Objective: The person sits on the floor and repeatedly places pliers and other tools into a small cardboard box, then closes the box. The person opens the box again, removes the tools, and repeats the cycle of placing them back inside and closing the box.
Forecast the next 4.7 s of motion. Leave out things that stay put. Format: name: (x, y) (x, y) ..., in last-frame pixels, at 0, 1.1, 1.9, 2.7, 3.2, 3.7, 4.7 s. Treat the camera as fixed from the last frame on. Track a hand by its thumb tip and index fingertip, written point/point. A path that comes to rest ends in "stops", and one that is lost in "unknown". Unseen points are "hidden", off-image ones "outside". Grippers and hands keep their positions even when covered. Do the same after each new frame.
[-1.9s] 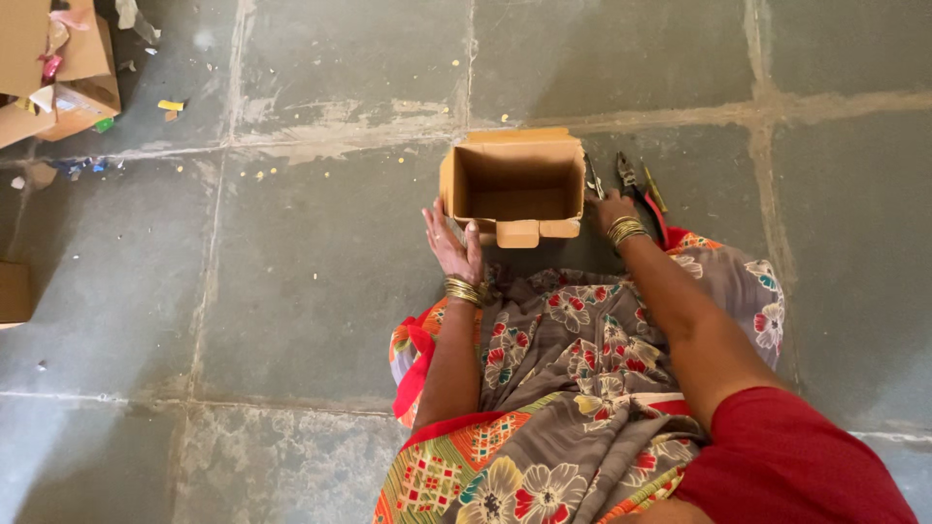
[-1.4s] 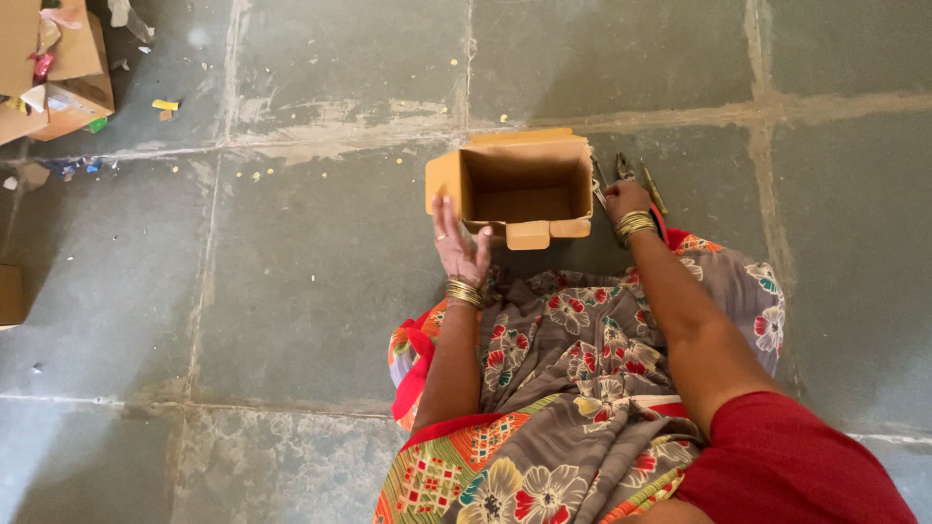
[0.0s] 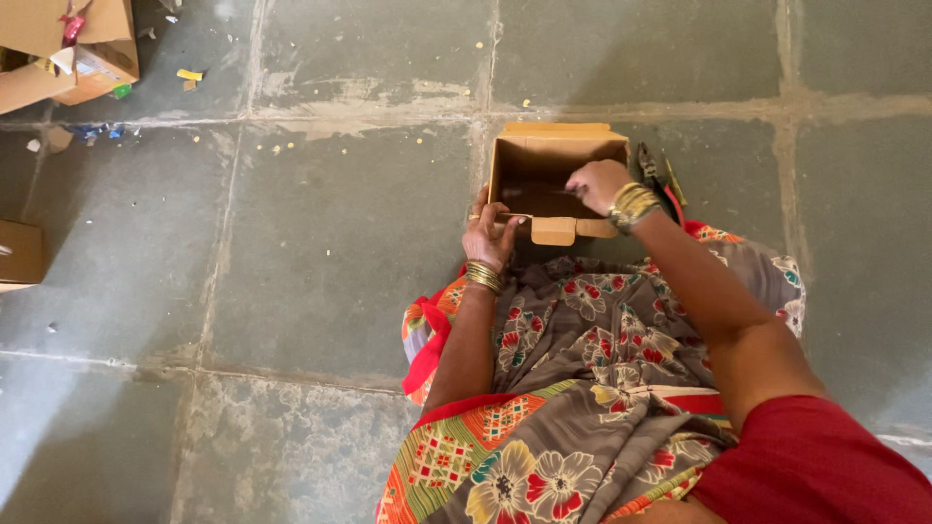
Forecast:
yellow-green screwdriver: (674, 180) (674, 180) (674, 180) (674, 180) (677, 176) (680, 171) (688, 157)
small silver spanner: hidden hidden (629, 181) (553, 205) hidden hidden hidden
left hand: (520, 218)/(504, 211) (488, 209)/(467, 186) (472, 204)/(481, 190) stops
right hand: (580, 190)/(570, 191) (621, 197)/(625, 197) (628, 191)/(632, 193) (574, 193)/(575, 198) (664, 130)/(658, 128) (668, 188)/(687, 188) (679, 168)/(683, 168)

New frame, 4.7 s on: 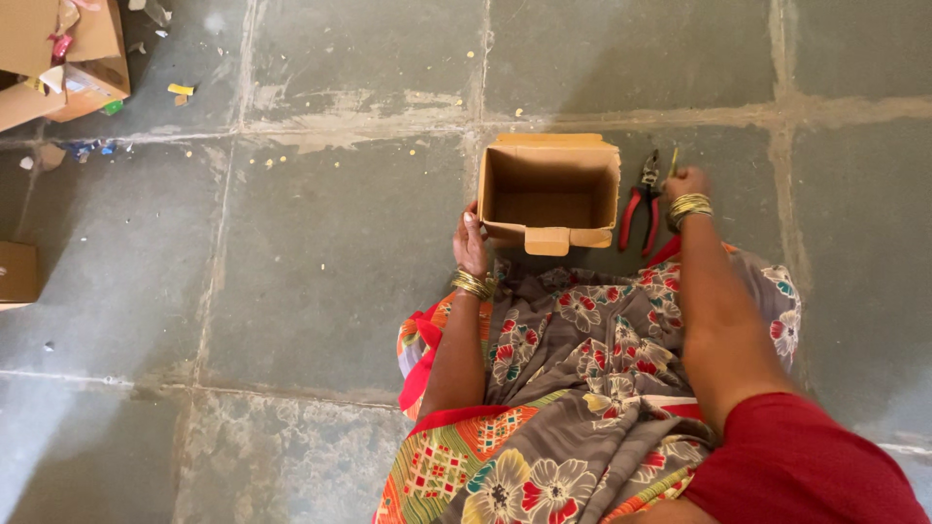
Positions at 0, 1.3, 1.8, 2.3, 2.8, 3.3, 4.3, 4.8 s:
red-handled pliers: (644, 199) (646, 195) (648, 189) (617, 160) (545, 211) (544, 220) stops
yellow-green screwdriver: (673, 164) (554, 212) (554, 212) (554, 212) hidden hidden hidden hidden
left hand: (467, 213)/(477, 202) (472, 215)/(480, 203) (474, 215)/(479, 204) (473, 214)/(477, 204) (477, 213)/(480, 203) (467, 214)/(484, 213) (498, 219)/(480, 193) (489, 214)/(484, 201)
right hand: (664, 176)/(669, 175) (631, 196)/(667, 176) (620, 201)/(654, 180) (632, 186)/(623, 150) (545, 217)/(534, 201) (631, 165)/(624, 155) (629, 152)/(634, 131) (621, 133)/(621, 126)

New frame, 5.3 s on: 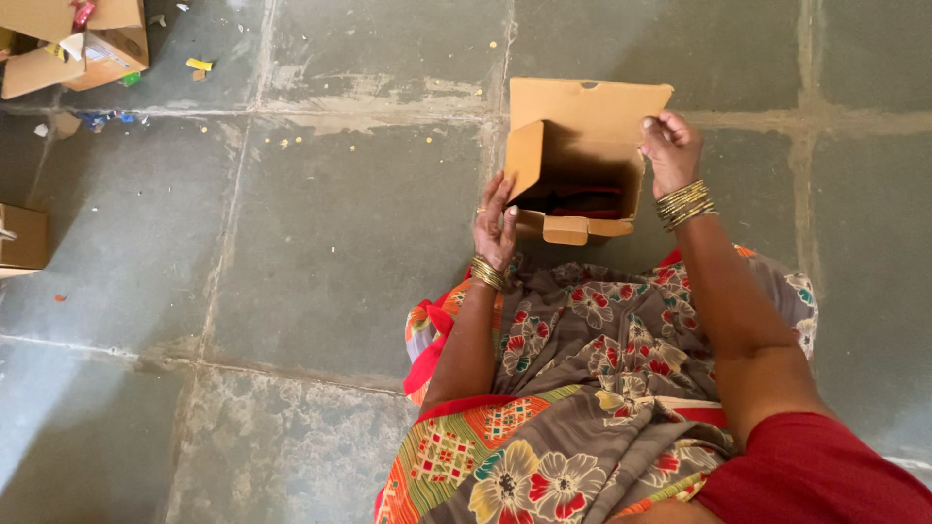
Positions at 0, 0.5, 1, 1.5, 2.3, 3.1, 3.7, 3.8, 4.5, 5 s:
small cardboard box: (577, 175) (575, 180) (560, 181) (539, 183) (523, 186) (533, 176) stops
left hand: (516, 207)/(510, 179) (504, 187)/(497, 188) (477, 206)/(497, 211) (514, 220)/(527, 217) (476, 200)/(448, 181) (509, 226)/(516, 233) (514, 212)/(525, 213) (506, 214)/(522, 211) (501, 209)/(511, 214) (505, 214)/(510, 216)
right hand: (647, 119)/(644, 121) (647, 131)/(647, 135) (621, 163)/(618, 149) (577, 212)/(574, 197) (581, 146)/(575, 138) (562, 204)/(559, 194) (557, 224)/(556, 218) (555, 225)/(556, 218) (557, 229)/(562, 222) (536, 210)/(540, 211)

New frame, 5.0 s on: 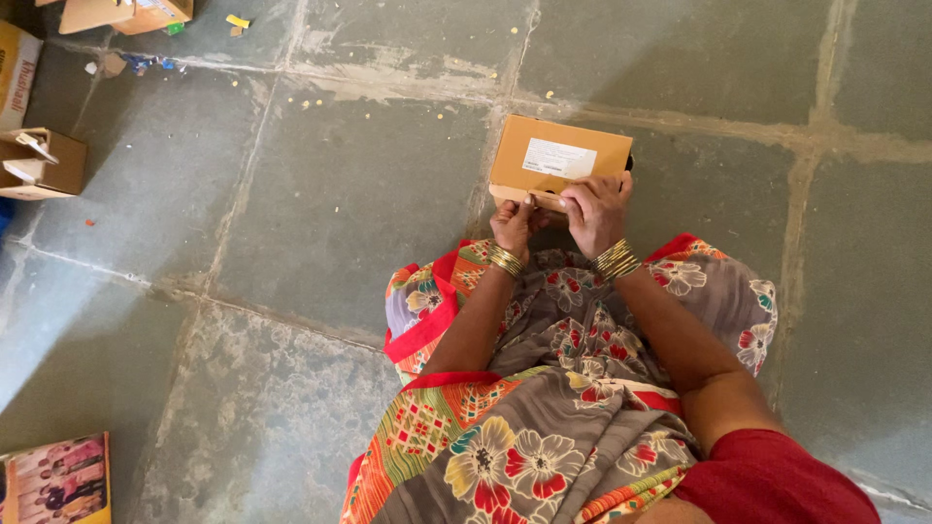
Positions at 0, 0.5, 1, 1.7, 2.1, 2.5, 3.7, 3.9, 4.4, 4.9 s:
small cardboard box: (559, 167) (559, 169) (568, 170) (566, 169) (567, 177) (569, 180) (570, 184) (571, 182) (577, 176) (578, 172)
left hand: (528, 198)/(532, 201) (525, 203)/(522, 214) (537, 150)/(525, 114) (553, 138)/(538, 115) (554, 124)/(542, 126) (536, 131)/(518, 115) (521, 138)/(522, 123) (522, 136)/(520, 119) (503, 161)/(519, 148) (504, 169)/(537, 174)
right hand: (562, 198)/(566, 199) (567, 197)/(567, 194) (628, 145)/(629, 122) (568, 144)/(580, 113) (563, 136)/(568, 129) (609, 129)/(613, 122) (636, 155)/(639, 132) (641, 154)/(653, 134) (654, 167)/(620, 166) (627, 178)/(609, 180)

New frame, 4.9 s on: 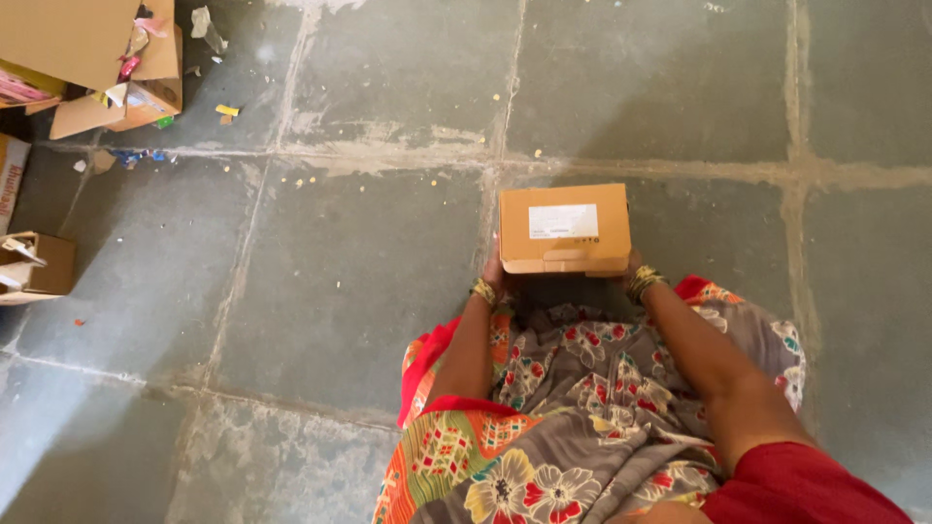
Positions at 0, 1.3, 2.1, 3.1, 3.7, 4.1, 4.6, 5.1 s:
left hand: (496, 230)/(527, 232) (534, 209)/(521, 182) (550, 222)/(536, 185) (543, 204)/(533, 198) (520, 201)/(494, 186) (507, 200)/(478, 194) (536, 204)/(520, 171) (535, 206)/(522, 174)
right hand: (610, 231)/(595, 233) (570, 224)/(566, 203) (544, 274)/(554, 209) (561, 199)/(572, 200) (589, 199)/(596, 184) (592, 206)/(616, 178) (545, 208)/(546, 178) (542, 210)/(535, 182)

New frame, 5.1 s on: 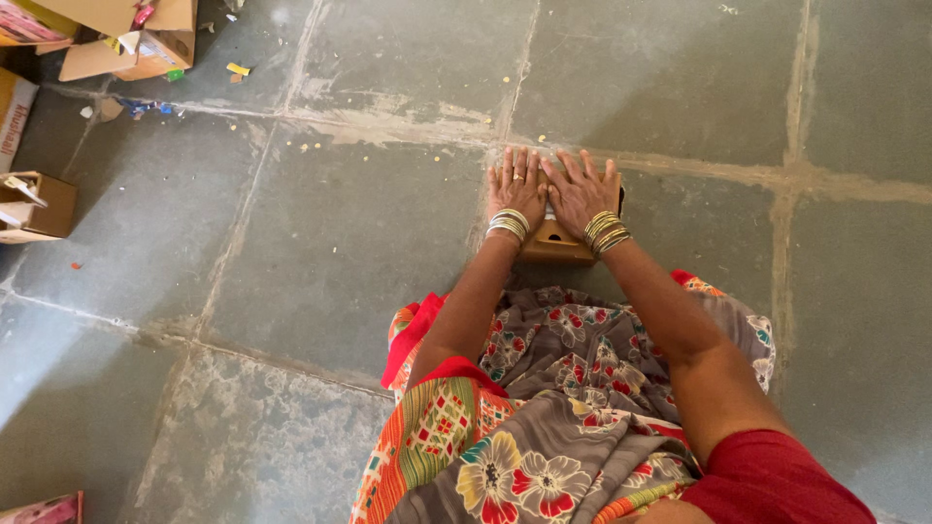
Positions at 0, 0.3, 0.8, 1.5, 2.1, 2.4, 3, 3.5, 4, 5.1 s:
left hand: (543, 185)/(533, 150) (546, 182)/(538, 149) (548, 186)/(537, 139) (547, 187)/(543, 144) (544, 186)/(545, 143) (547, 187)/(544, 147) (543, 188)/(543, 145) (542, 186)/(535, 160) (529, 186)/(514, 153) (498, 213)/(505, 196)
right hand: (551, 189)/(546, 159) (549, 179)/(549, 146) (510, 179)/(535, 137) (519, 174)/(531, 149) (524, 172)/(535, 139) (532, 171)/(536, 138) (523, 176)/(533, 137) (548, 181)/(550, 160) (597, 182)/(606, 152) (647, 210)/(624, 192)

